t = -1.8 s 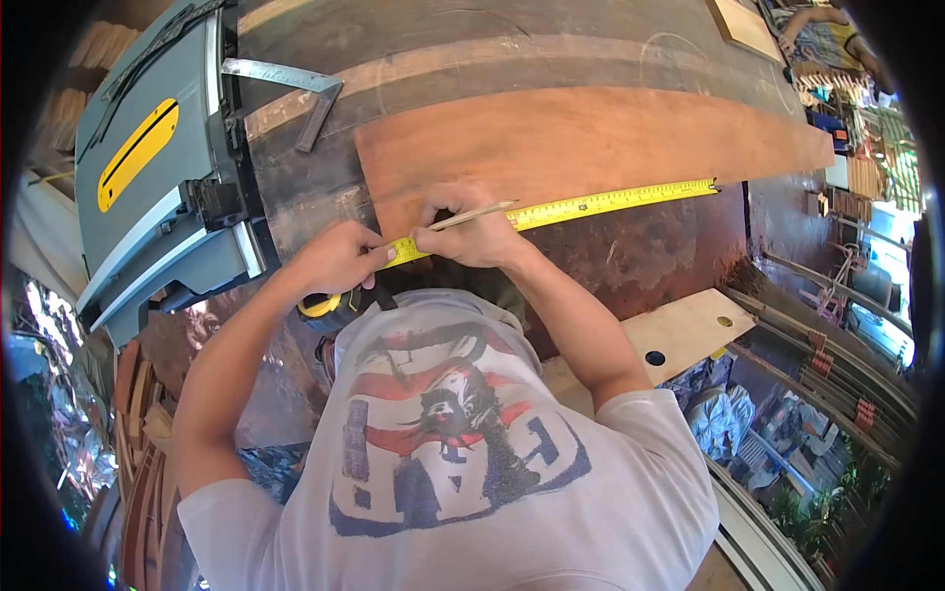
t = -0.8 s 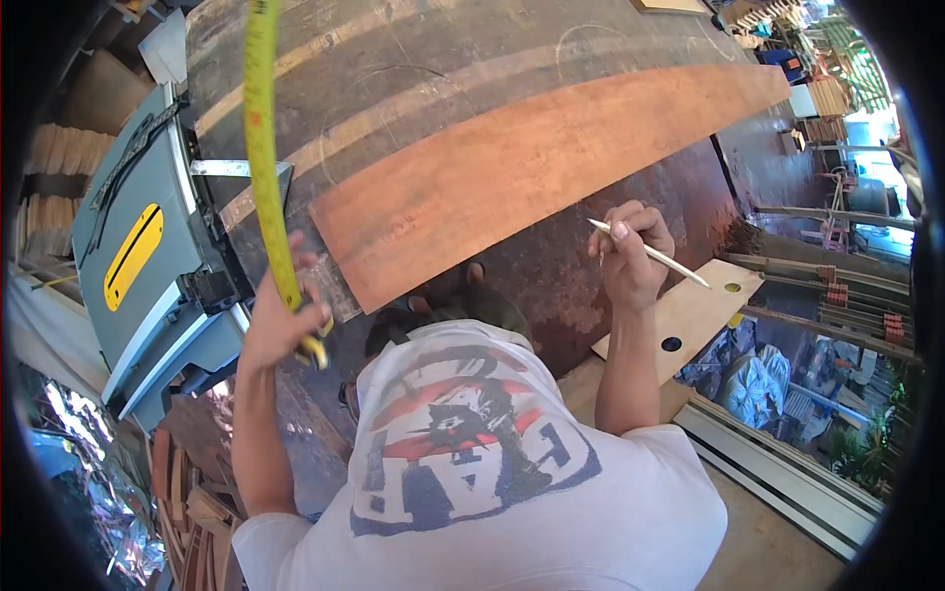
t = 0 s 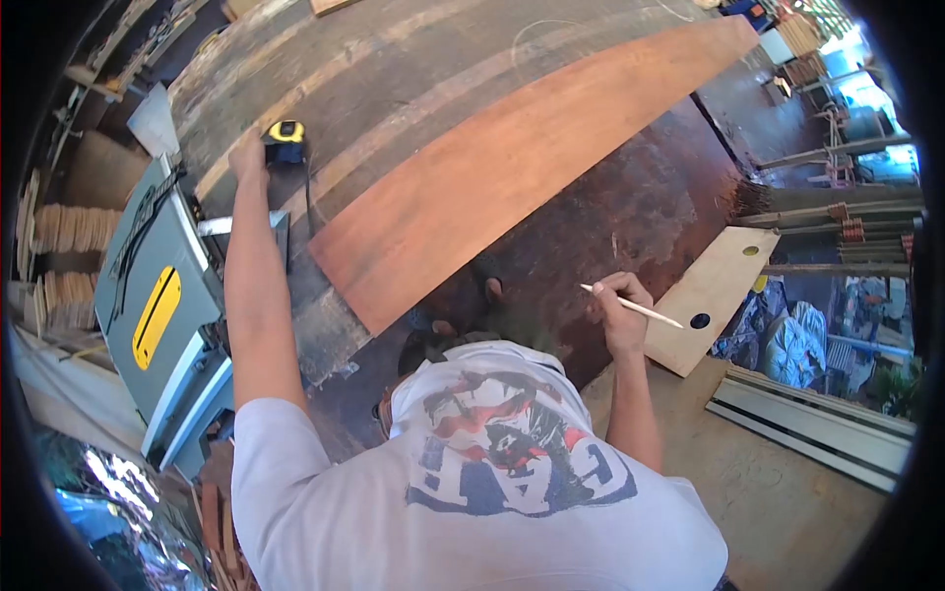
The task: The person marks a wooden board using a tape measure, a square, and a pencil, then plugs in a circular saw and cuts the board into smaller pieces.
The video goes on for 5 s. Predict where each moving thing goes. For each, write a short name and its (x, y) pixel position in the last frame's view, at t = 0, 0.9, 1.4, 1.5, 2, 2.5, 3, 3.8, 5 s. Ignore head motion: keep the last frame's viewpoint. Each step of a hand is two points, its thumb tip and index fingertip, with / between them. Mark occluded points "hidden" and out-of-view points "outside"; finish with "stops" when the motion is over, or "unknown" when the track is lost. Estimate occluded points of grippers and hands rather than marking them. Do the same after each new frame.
wooden pencil: (632, 306) (613, 243) (559, 224) (560, 225) (561, 228) (561, 227) (620, 210) (503, 124) (632, 165)
metal try square: (236, 225) (447, 185) (498, 177) (497, 175) (497, 175) (496, 174) (494, 172) (493, 171) (597, 117)
left hand: (257, 125)/(249, 141) (502, 243)/(489, 226) (526, 245)/(502, 184) (528, 248)/(502, 180) (522, 247)/(494, 166) (520, 248)/(495, 166) (519, 246)/(482, 163) (514, 245)/(476, 161) (616, 181)/(591, 109)
right hand: (598, 284)/(602, 293) (598, 241)/(583, 255) (527, 229)/(534, 249) (526, 227)/(529, 245) (529, 225)/(528, 243) (529, 227)/(532, 247) (607, 189)/(587, 201) (479, 123)/(473, 118) (618, 166)/(613, 185)

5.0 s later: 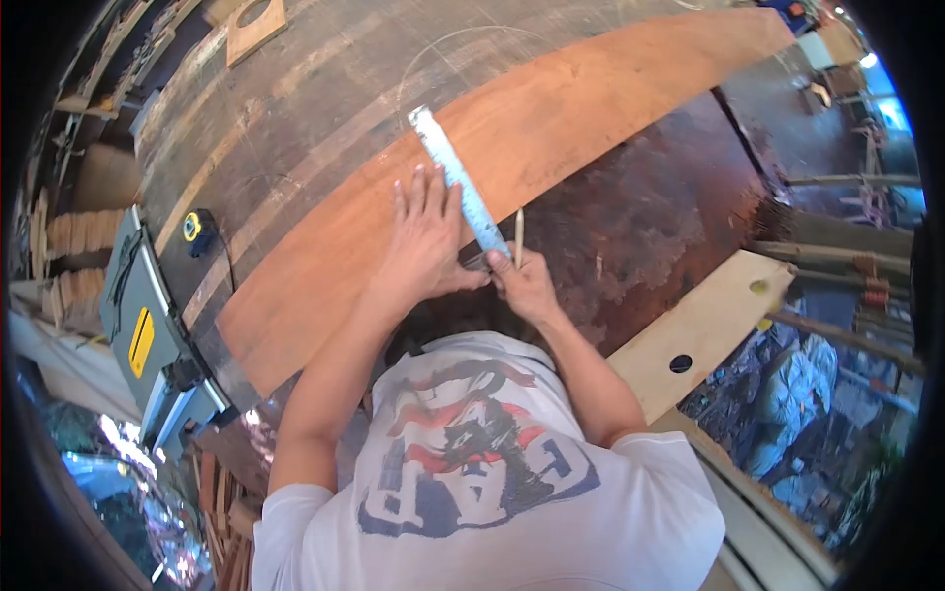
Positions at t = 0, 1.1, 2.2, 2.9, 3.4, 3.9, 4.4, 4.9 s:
wooden pencil: (518, 245) (539, 211) (498, 109) (535, 211) (576, 124) (583, 140) (522, 217) (420, 269)
metal try square: (462, 188) (478, 158) (479, 155) (479, 153) (481, 152) (478, 155) (351, 282) (202, 414)
left hand: (479, 277)/(450, 181) (503, 238)/(469, 150) (503, 235)/(468, 147) (505, 236)/(469, 147) (506, 240)/(473, 148) (499, 239)/(474, 155) (374, 318)/(349, 292) (245, 444)/(215, 438)
right hand: (491, 251)/(489, 271) (516, 211)/(515, 239) (471, 108)/(469, 101) (512, 216)/(507, 231) (554, 113)/(555, 111) (558, 135)/(556, 131) (501, 216)/(492, 209) (391, 258)/(394, 253)

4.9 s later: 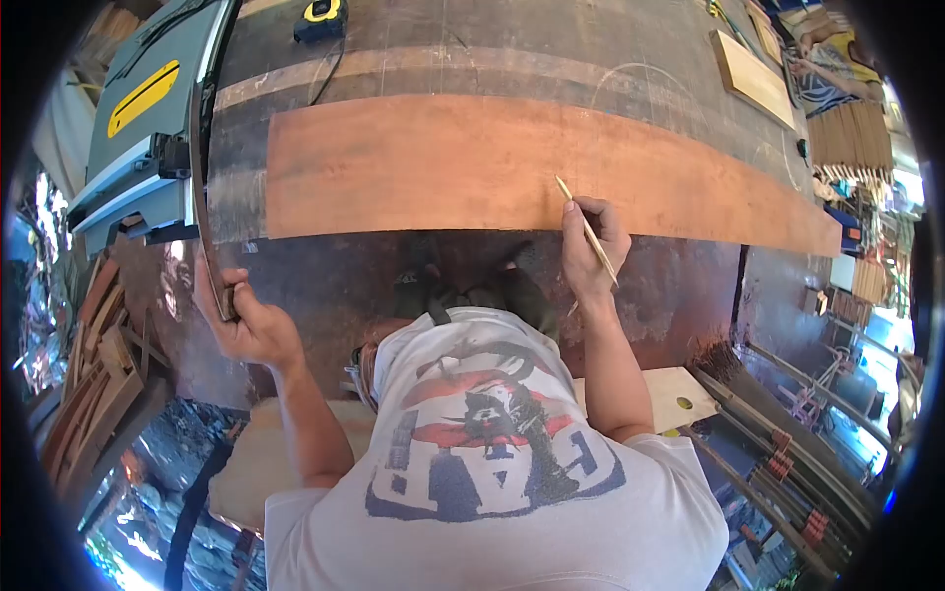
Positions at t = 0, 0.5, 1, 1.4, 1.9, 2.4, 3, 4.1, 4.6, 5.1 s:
wooden pencil: (588, 230) (586, 226) (571, 219) (569, 216) (565, 206) (622, 312) (738, 293) (769, 245) (775, 282) (738, 261)
metal try square: (201, 214) (275, 187) (294, 168) (304, 158) (321, 156) (600, 154) (748, 220) (737, 194) stops
left hand: (235, 286)/(199, 258) (279, 256)/(264, 220) (293, 256)/(284, 218) (302, 249)/(293, 208) (315, 242)/(309, 199) (574, 269)/(609, 216) (729, 291)/(756, 258) (722, 249)/(735, 226) (719, 251)/(735, 230) (724, 257)/(742, 215)
right hand: (570, 202)/(570, 200) (573, 199)/(574, 192) (560, 199)/(564, 192) (553, 196)/(555, 190) (552, 189)/(556, 183) (606, 290)/(591, 279) (736, 280)/(725, 290) (769, 230)/(766, 226) (775, 260)/(762, 263) (735, 248)/(723, 251)

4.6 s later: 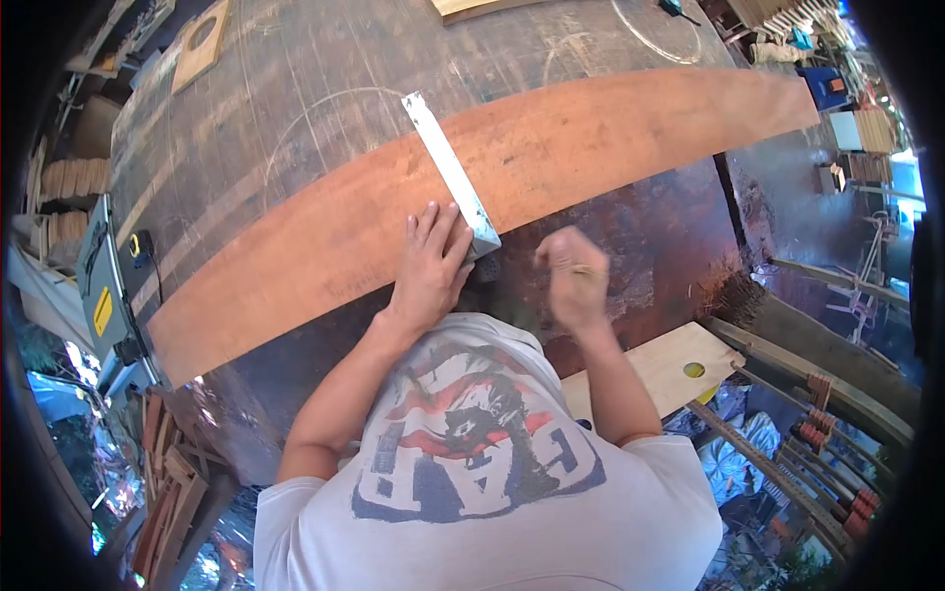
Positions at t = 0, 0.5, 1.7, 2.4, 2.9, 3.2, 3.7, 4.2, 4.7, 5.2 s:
wooden pencil: (579, 269) (533, 251) (534, 250) (601, 234) (491, 139) (561, 289) (556, 252) (670, 211) (646, 196) (692, 136)
metal try square: (453, 174) (465, 176) (466, 173) (469, 176) (467, 174) (467, 172) (505, 168) (633, 141) (607, 135) (615, 127)
left hand: (462, 266)/(469, 227) (472, 271)/(471, 197) (471, 270)/(465, 179) (470, 269)/(465, 183) (472, 267)/(464, 180) (471, 267)/(464, 181) (512, 269)/(508, 175) (642, 222)/(640, 146) (619, 212)/(609, 135) (620, 211)/(617, 133)
right hand: (552, 237)/(538, 249) (505, 241)/(493, 252) (504, 241)/(495, 249) (592, 210)/(576, 226) (479, 137)/(473, 122) (548, 278)/(548, 275) (529, 243)/(531, 264) (655, 203)/(649, 223) (634, 194)/(627, 208) (688, 130)/(685, 125)

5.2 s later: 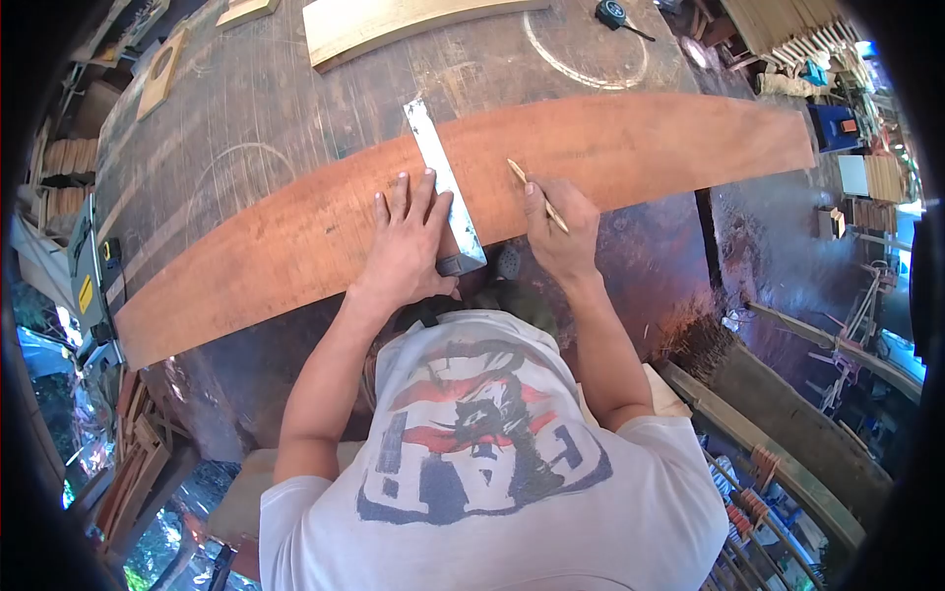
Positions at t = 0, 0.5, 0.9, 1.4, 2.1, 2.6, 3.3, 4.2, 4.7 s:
wooden pencil: (537, 195) (543, 204) (572, 292) (497, 272) (499, 267) (512, 264) (479, 148) (603, 205) (647, 230)
metal try square: (447, 185) (448, 186) (451, 187) (456, 180) (456, 180) (456, 181) (451, 181) (531, 181) (606, 150)
left hand: (446, 281)/(446, 193) (443, 280)/(445, 193) (445, 278)/(445, 193) (443, 273)/(455, 190) (445, 273)/(456, 187) (444, 275)/(454, 188) (445, 275)/(450, 188) (522, 274)/(533, 186) (600, 230)/(604, 152)
right hand: (531, 189)/(530, 180) (535, 197)/(534, 193) (554, 265)/(545, 272) (471, 250)/(460, 266) (471, 252)/(461, 264) (501, 241)/(490, 251) (468, 144)/(465, 139) (539, 256)/(538, 274) (640, 216)/(629, 234)

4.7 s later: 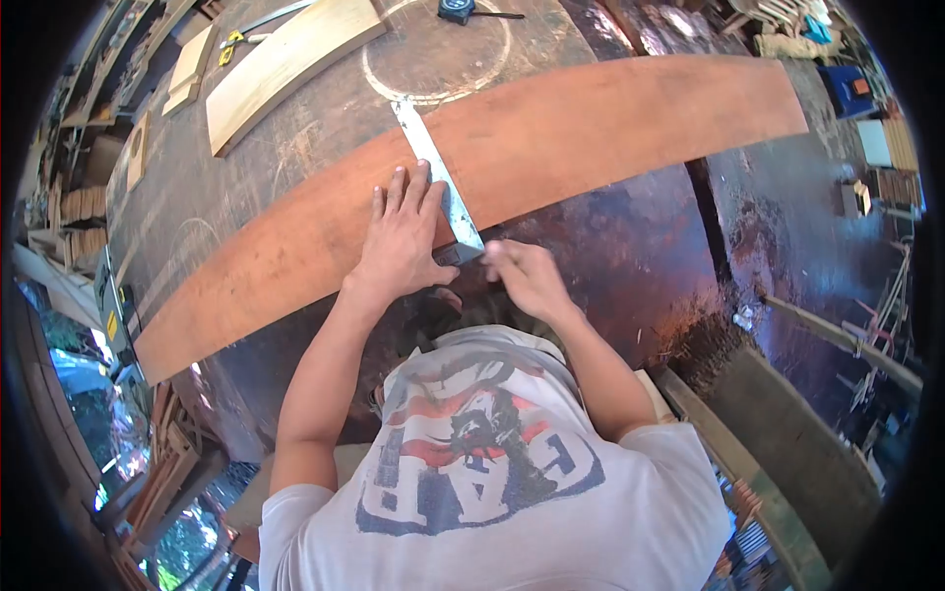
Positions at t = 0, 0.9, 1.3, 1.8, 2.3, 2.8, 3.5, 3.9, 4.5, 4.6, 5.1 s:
wooden pencil: (509, 260) (530, 207) (508, 257) (518, 254) (521, 251) (491, 126) (506, 256) (599, 253) (717, 203) (755, 180) (694, 144)
metal try square: (442, 177) (442, 175) (448, 169) (461, 162) (461, 161) (462, 164) (465, 165) (559, 148) (630, 112) stops
left hand: (445, 268)/(436, 182) (445, 268)/(436, 179) (448, 262)/(446, 178) (464, 263)/(457, 165) (467, 263)/(457, 163) (469, 262)/(456, 161) (466, 255)/(460, 161) (557, 244)/(558, 146) (633, 198)/(626, 112) stops
right hand: (490, 247)/(491, 266) (521, 196)/(525, 186) (478, 244)/(471, 254) (492, 234)/(481, 243) (495, 232)/(485, 246) (489, 115)/(487, 119) (478, 245)/(480, 254) (573, 231)/(566, 239) (724, 170)/(703, 185) (762, 160)/(737, 168) (689, 141)/(692, 143)

